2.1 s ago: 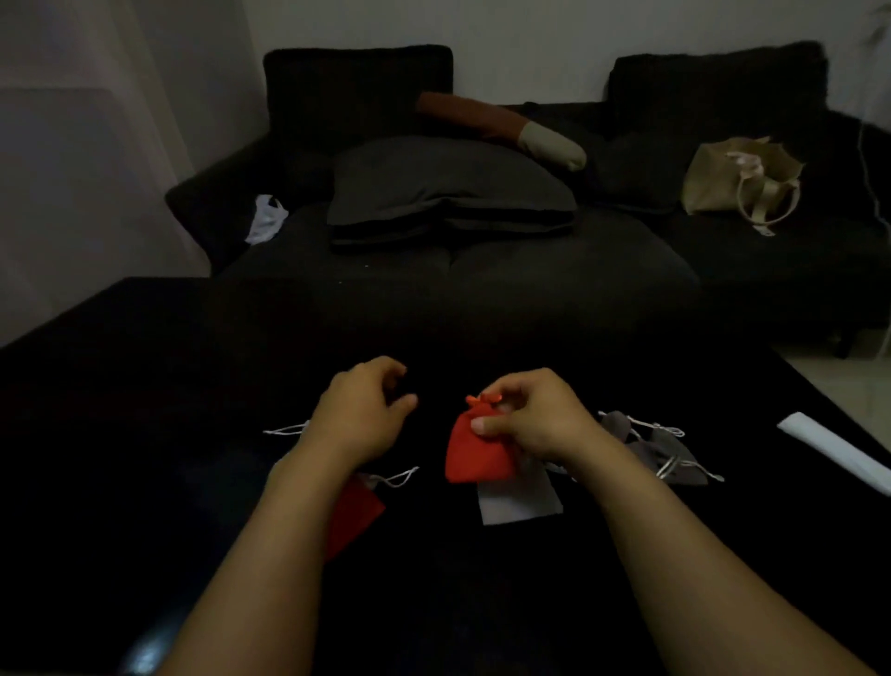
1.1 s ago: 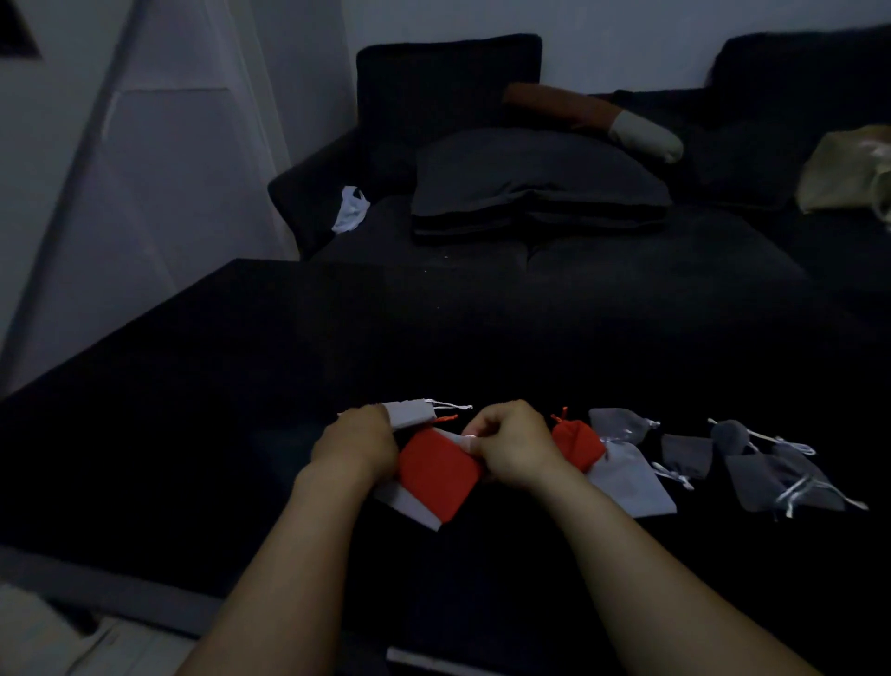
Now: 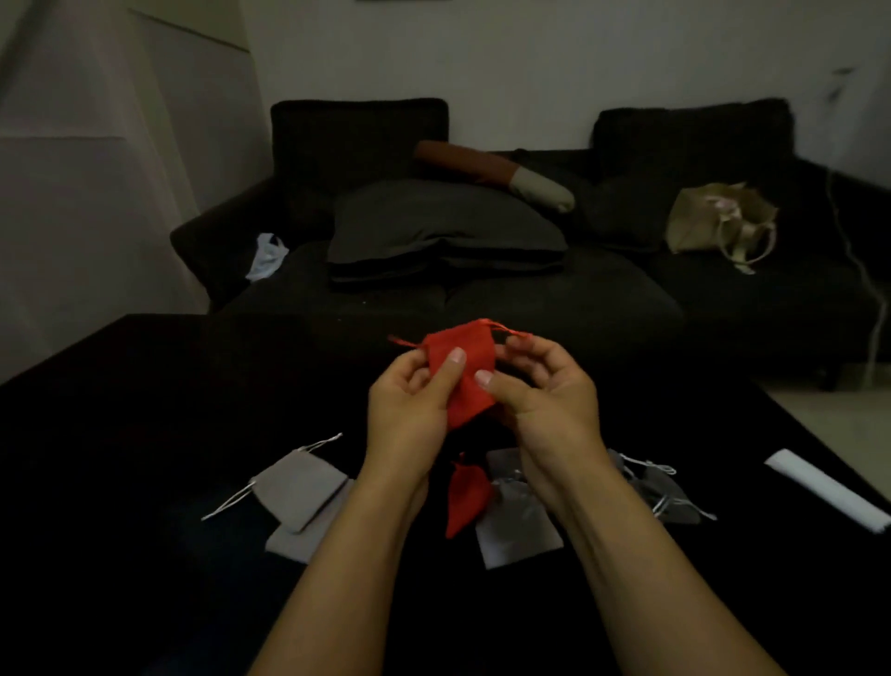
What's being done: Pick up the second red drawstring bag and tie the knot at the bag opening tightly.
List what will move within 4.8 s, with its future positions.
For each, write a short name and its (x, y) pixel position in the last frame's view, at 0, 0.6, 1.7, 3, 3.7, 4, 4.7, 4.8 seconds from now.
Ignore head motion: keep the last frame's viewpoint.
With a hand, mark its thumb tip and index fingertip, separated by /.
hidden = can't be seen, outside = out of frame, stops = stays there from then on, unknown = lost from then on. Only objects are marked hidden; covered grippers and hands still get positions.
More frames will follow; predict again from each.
red drawstring bag: (462, 369) (532, 390) (524, 395) (522, 468) (545, 462) (521, 446) (531, 444) (537, 443)
left hand: (458, 348)/(464, 350) (483, 313)/(536, 325) (506, 339)/(511, 310) (548, 385)/(551, 417) (536, 375)/(557, 405) (544, 379)/(554, 390) (543, 386)/(549, 380) (540, 392)/(544, 378)
right hand: (478, 378)/(500, 343) (597, 319)/(569, 319) (598, 313)/(573, 319) (543, 357)/(520, 352) (566, 376)/(552, 355) (539, 402)/(526, 392) (552, 391)/(555, 395) (550, 390)/(552, 397)

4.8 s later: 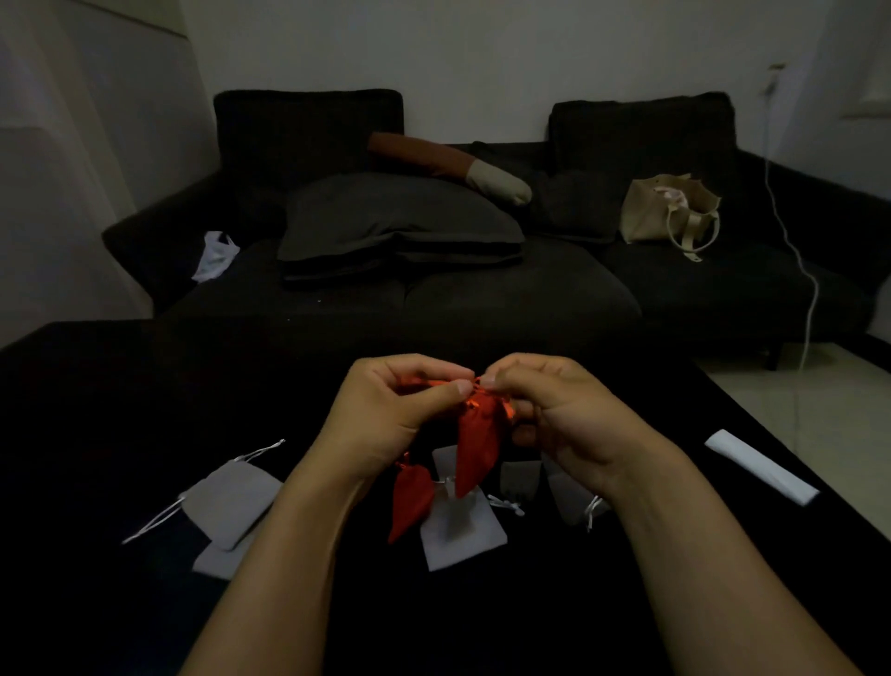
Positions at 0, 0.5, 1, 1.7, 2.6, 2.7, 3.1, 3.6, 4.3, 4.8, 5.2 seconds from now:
red drawstring bag: (477, 439) (455, 428) (463, 422) (495, 410) (478, 397) (469, 411) (446, 408) (449, 443) (441, 498) (439, 472) (452, 453)
left hand: (468, 387)/(473, 373) (456, 365)/(462, 346) (465, 375)/(469, 357) (431, 368)/(448, 363) (457, 340)/(467, 388) (450, 346)/(462, 387) (456, 356)/(473, 384) (453, 375)/(474, 376) (470, 422)/(480, 447) (449, 405)/(456, 405) (444, 391)/(444, 375)
right hand: (479, 385)/(479, 393) (467, 373)/(461, 387) (480, 370)/(474, 385) (513, 337)/(503, 350) (513, 323)/(517, 338) (491, 345)/(493, 346) (465, 387)/(467, 409) (467, 383)/(463, 365) (464, 433)/(466, 428) (455, 405)/(457, 405) (483, 409)/(470, 376)

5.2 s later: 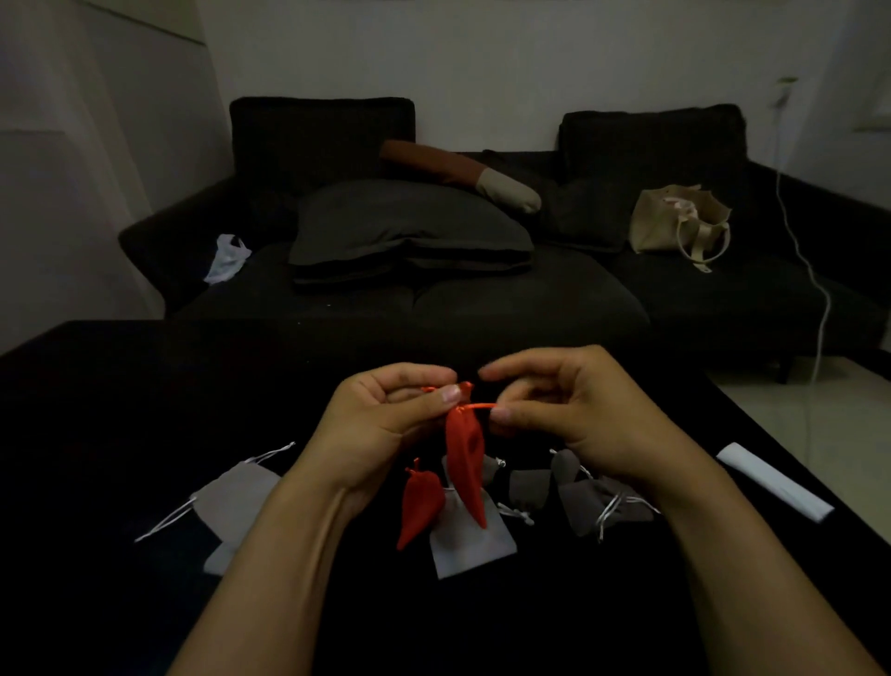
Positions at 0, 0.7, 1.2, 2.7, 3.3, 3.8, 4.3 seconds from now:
red drawstring bag: (466, 460) (482, 468) (482, 464) (501, 474) (470, 454) (465, 427) (377, 505)
left hand: (459, 398)/(459, 382) (471, 407)/(475, 373) (477, 389)/(487, 385) (472, 413)/(489, 393) (462, 378)/(474, 393) (438, 370)/(452, 378) (325, 415)/(325, 409)
right hand: (497, 417)/(484, 384) (486, 401)/(484, 393) (487, 395)/(488, 399) (471, 393)/(482, 414) (471, 377)/(465, 397) (482, 362)/(469, 384) (384, 484)/(377, 459)

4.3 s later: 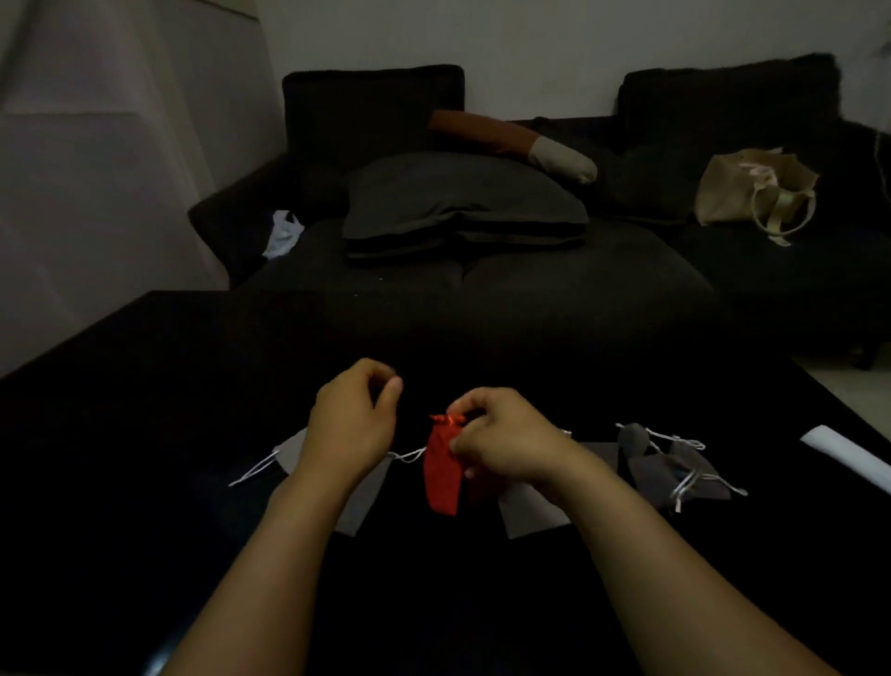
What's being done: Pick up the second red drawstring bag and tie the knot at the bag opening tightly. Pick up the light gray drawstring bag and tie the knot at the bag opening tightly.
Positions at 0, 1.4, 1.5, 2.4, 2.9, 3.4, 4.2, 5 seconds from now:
red drawstring bag: (444, 467) (467, 478) stops
light gray drawstring bag: (362, 498) (314, 455) (330, 416) (609, 337) (616, 338) (604, 359) (678, 440) (642, 424)
light gray drawstring bag: (292, 452) (277, 441) (231, 450) (293, 439) stops
left hand: (398, 378)/(397, 372) (282, 454)/(252, 454) (307, 371)/(315, 406) (496, 294)/(540, 298) (460, 289)/(509, 290) (442, 285)/(475, 311) (610, 334)/(609, 367) (576, 330)/(603, 341)
right hand: (455, 446)/(446, 422) (366, 415)/(368, 433) (399, 380)/(399, 393) (642, 288)/(623, 281) (669, 274)/(653, 268) (634, 291)/(605, 298) (586, 305)/(565, 309) (596, 333)/(591, 341)

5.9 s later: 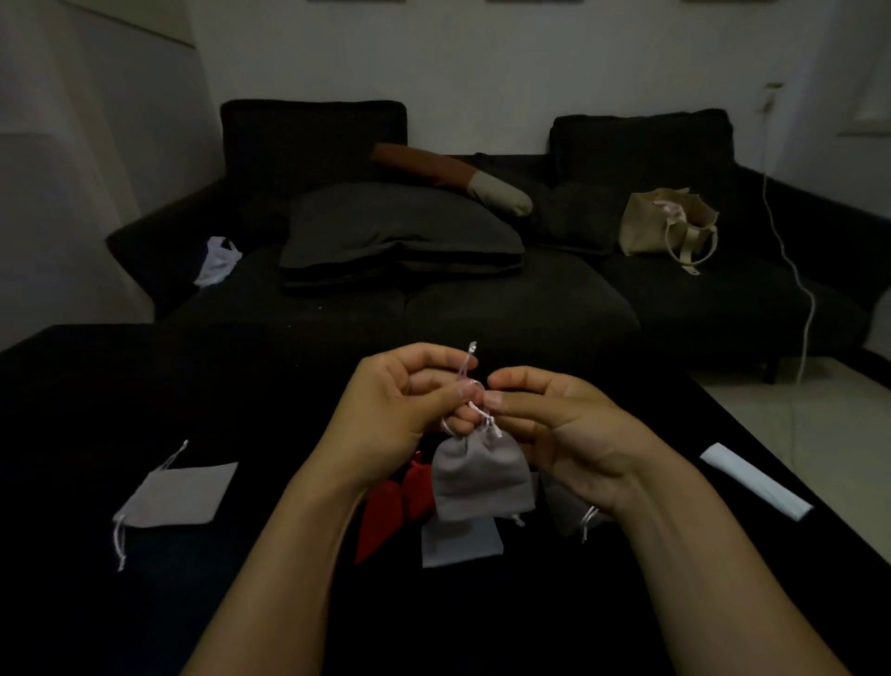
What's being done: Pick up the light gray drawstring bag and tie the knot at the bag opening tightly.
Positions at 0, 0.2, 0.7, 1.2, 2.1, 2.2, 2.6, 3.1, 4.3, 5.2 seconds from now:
light gray drawstring bag: (482, 477) (485, 463) (483, 464) (480, 415) (471, 425) (467, 408) (459, 433) (448, 480) (496, 438) (472, 487)
left hand: (471, 388)/(475, 366) (453, 386)/(464, 361) (469, 375)/(479, 353) (389, 325)/(403, 315) (453, 396)/(463, 416) (454, 392)/(468, 411) (474, 404)/(478, 428) (458, 392)/(477, 407) (441, 370)/(454, 378) (458, 395)/(477, 412)
right hand: (485, 402)/(479, 384) (486, 393)/(486, 369) (480, 382)/(461, 400) (547, 321)/(557, 350) (478, 416)/(489, 432) (482, 411)/(481, 430) (469, 432)/(486, 457) (479, 419)/(468, 414) (490, 377)/(482, 376) (479, 394)/(473, 403)

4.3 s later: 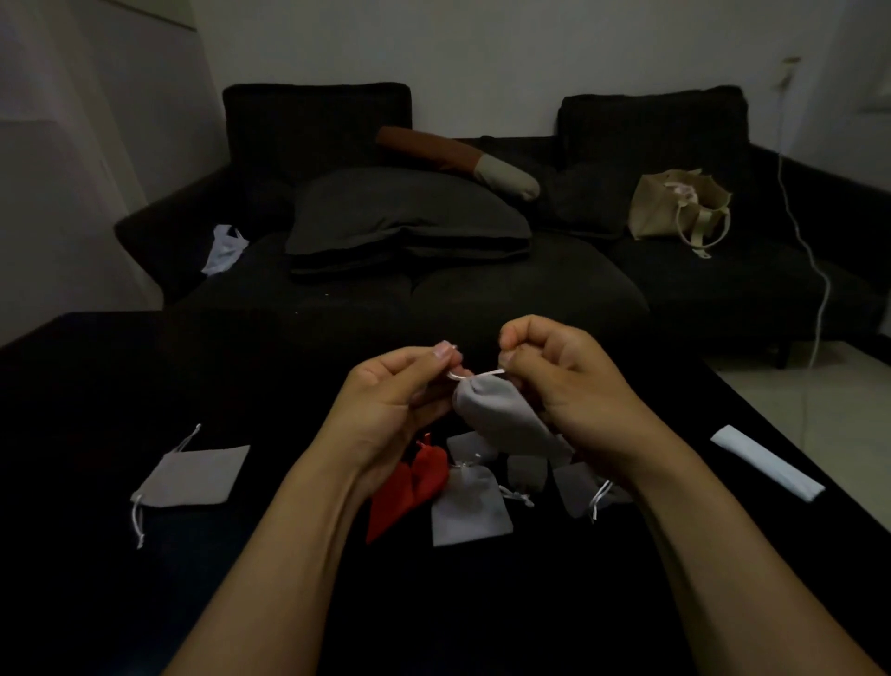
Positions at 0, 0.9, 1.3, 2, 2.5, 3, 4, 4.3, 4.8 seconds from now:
light gray drawstring bag: (507, 417) (483, 466) (483, 457) (472, 465) (523, 469) (508, 423) (509, 467) (504, 453) (492, 406)
left hand: (451, 350)/(464, 357) (468, 375)/(487, 391) (472, 382)/(483, 371) (479, 390)/(493, 383) (496, 384)/(489, 347) (472, 357)/(485, 360) (493, 403)/(507, 386) (489, 391)/(505, 381) (457, 348)/(467, 353)
right hand: (500, 357)/(492, 356) (489, 374)/(483, 383) (489, 368)/(487, 376) (472, 385)/(471, 387) (502, 375)/(498, 368) (490, 359)/(474, 375) (484, 377)/(492, 409) (488, 372)/(496, 397) (517, 332)/(508, 366)

